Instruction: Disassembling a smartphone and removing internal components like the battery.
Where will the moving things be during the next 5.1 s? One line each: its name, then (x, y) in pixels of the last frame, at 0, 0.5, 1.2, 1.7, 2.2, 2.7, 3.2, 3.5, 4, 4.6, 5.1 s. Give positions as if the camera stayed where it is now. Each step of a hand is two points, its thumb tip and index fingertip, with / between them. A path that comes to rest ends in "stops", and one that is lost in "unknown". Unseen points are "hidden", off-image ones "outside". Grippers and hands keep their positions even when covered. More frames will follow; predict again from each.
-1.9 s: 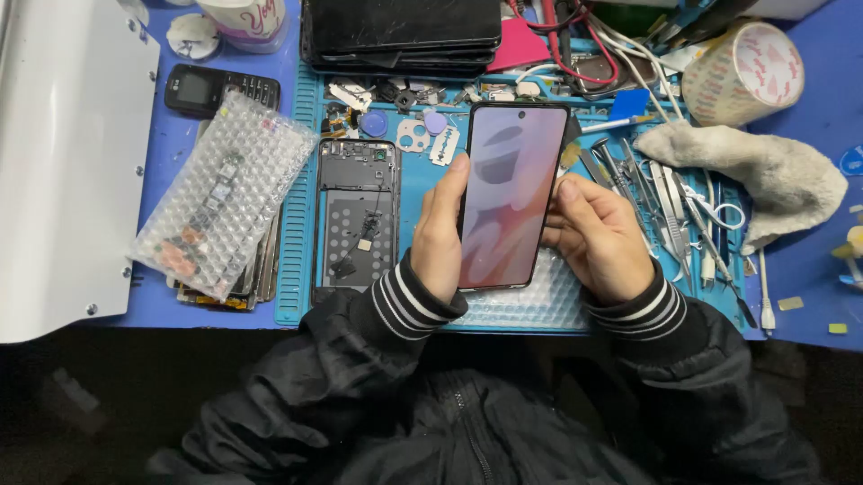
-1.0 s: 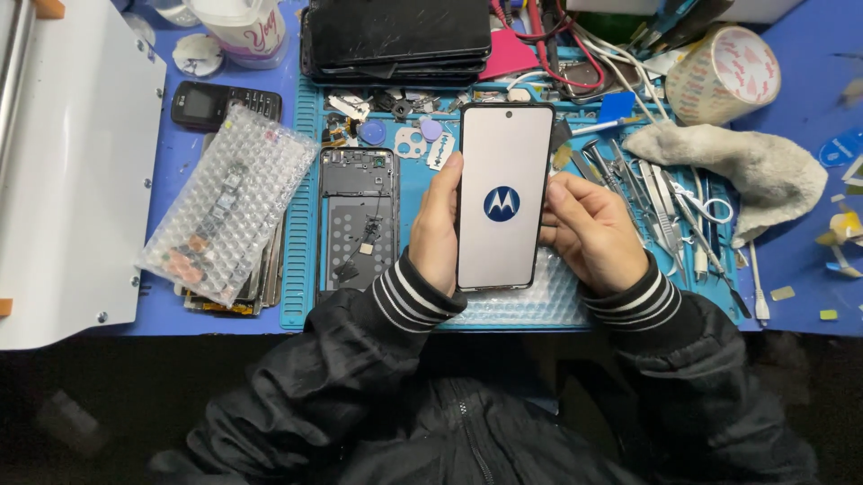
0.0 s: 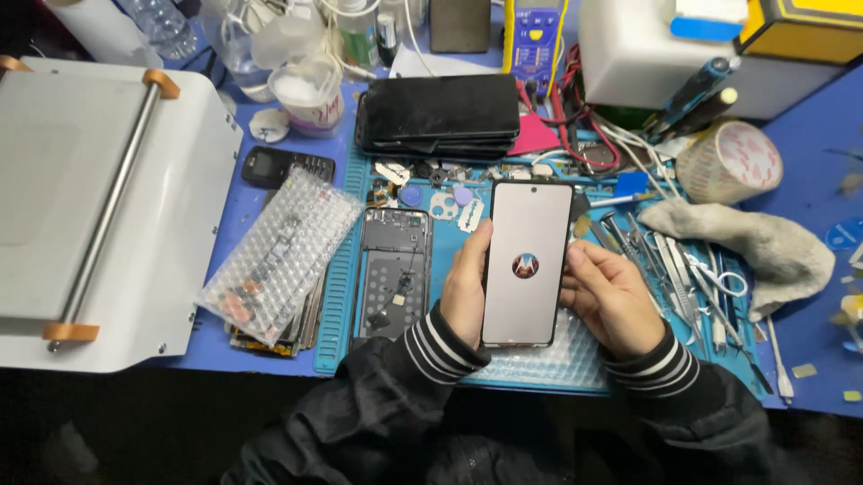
left hand: (483, 218)/(511, 230) (500, 209)/(526, 231) (487, 220)/(514, 232) (490, 221)/(525, 233) (492, 215)/(528, 227) (490, 209)/(526, 219) (495, 212)/(537, 228) (499, 211)/(532, 223) (499, 211)/(530, 217) (483, 220)/(527, 219) (486, 222)/(529, 224)
right hand: (577, 250)/(555, 262) (578, 245)/(560, 261) (561, 265)/(553, 262) (563, 268)/(559, 261) (562, 257)/(555, 256) (563, 253)/(555, 257) (580, 241)/(560, 256) (582, 241)/(561, 256) (577, 240)/(559, 255) (578, 247)/(554, 255) (581, 251)/(567, 262)

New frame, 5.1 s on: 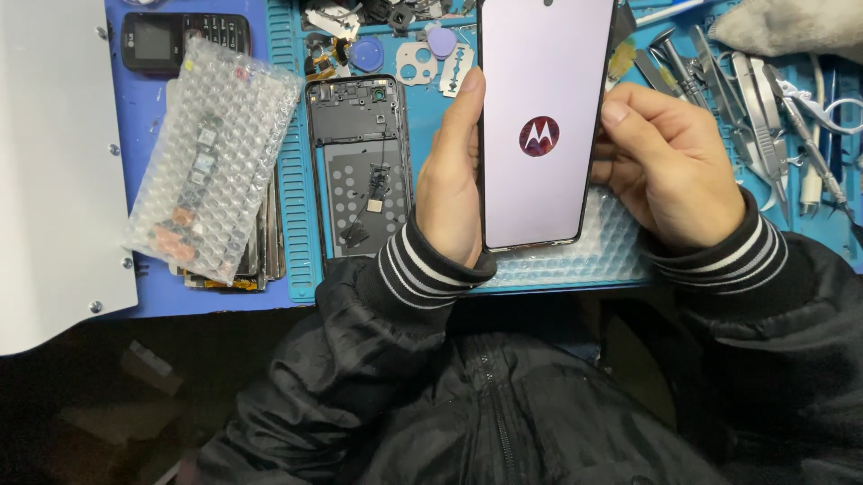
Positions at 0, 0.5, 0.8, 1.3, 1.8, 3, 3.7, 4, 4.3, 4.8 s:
left hand: (468, 87)/(534, 80) (469, 79)/(542, 88) (471, 53)/(528, 68) (477, 47)/(530, 71) (483, 42)/(519, 68) (477, 44)/(530, 68) (481, 47)/(530, 70) (474, 50)/(538, 63) (464, 68)/(529, 71) (464, 72)/(530, 72)
right hand: (612, 111)/(591, 131) (613, 108)/(592, 131) (613, 98)/(586, 116) (611, 88)/(580, 115) (611, 87)/(577, 110) (608, 86)/(576, 114) stops

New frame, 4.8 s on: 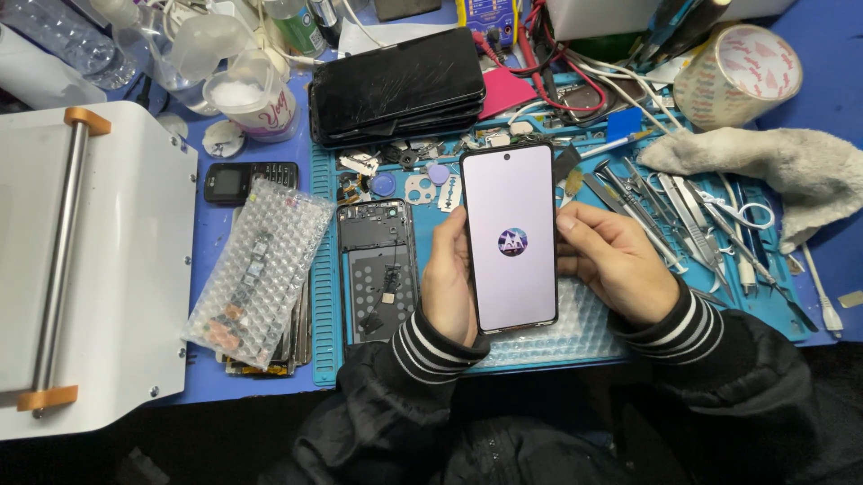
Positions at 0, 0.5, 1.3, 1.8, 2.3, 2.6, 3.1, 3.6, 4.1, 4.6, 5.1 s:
right hand: (559, 215)/(541, 234) (562, 216)/(543, 235) (563, 219)/(547, 236) (579, 212)/(583, 192) (531, 284)/(541, 199) (560, 232)/(542, 204) (561, 233)/(542, 203) (553, 247)/(550, 192) (499, 332)/(541, 219) (518, 311)/(557, 210) (517, 225)/(527, 153)

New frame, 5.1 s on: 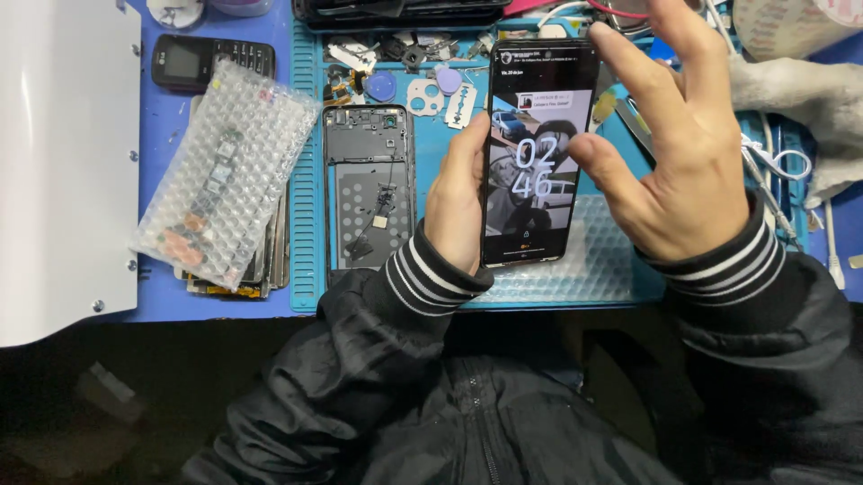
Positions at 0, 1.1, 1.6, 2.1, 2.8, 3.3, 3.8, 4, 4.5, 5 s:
left hand: (473, 123)/(526, 119) (473, 120)/(529, 110) (474, 120)/(532, 112) (471, 126)/(505, 113) (472, 120)/(525, 117) (475, 116)/(535, 116) (474, 118)/(532, 106) (474, 119)/(530, 113) stops
right hand: (564, 131)/(597, 29) (579, 197)/(598, 120) (560, 172)/(591, 82) (498, 180)/(527, 82) (556, 162)/(586, 81) (549, 199)/(576, 115) (548, 185)/(571, 102) (546, 183)/(568, 98) (552, 203)/(576, 120) (552, 202)/(574, 116)

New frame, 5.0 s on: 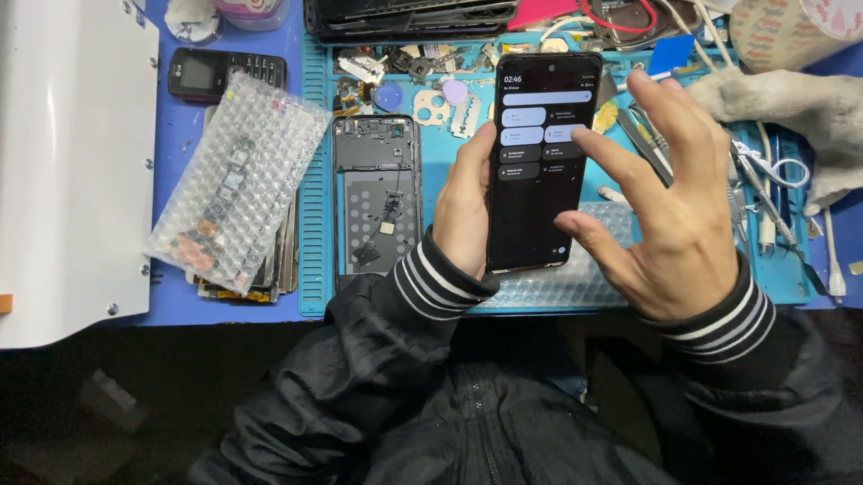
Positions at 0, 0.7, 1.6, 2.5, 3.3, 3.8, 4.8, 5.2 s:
right hand: (558, 213)/(579, 130) (518, 233)/(532, 153) (528, 218)/(546, 132) (542, 238)/(556, 166) (557, 212)/(579, 139) (562, 257)/(565, 208) (581, 222)/(603, 145) (572, 231)/(585, 171)

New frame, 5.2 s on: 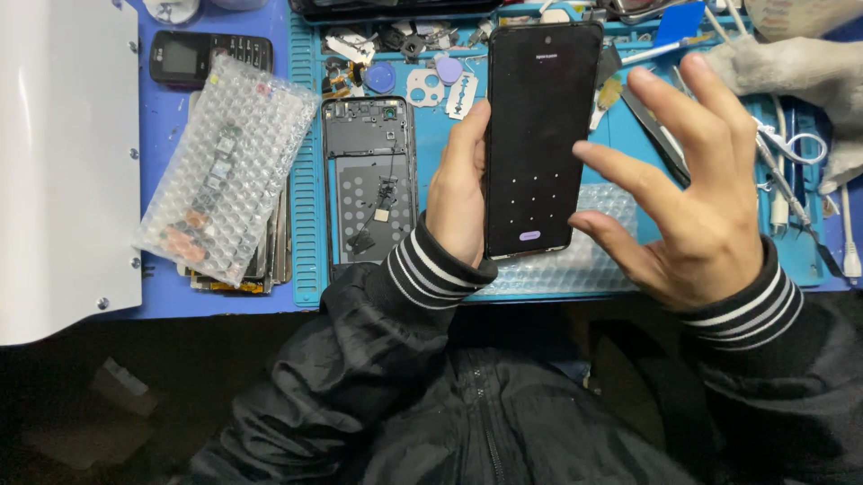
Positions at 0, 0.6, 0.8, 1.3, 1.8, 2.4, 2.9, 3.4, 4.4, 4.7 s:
left hand: (472, 113)/(529, 105) (474, 115)/(533, 100) (475, 117)/(532, 99) (473, 116)/(518, 102) (474, 116)/(513, 99) (474, 106)/(527, 102) (471, 109)/(515, 99) (473, 111)/(513, 97) (475, 106)/(527, 99) (474, 109)/(520, 99)
right hand: (569, 209)/(581, 146) (518, 301)/(512, 257) (518, 299)/(513, 254) (519, 298)/(512, 254) (603, 210)/(641, 149) (625, 170)/(619, 150) (590, 225)/(576, 207) (578, 202)/(575, 183) (558, 255)/(549, 223) (525, 268)/(508, 239)

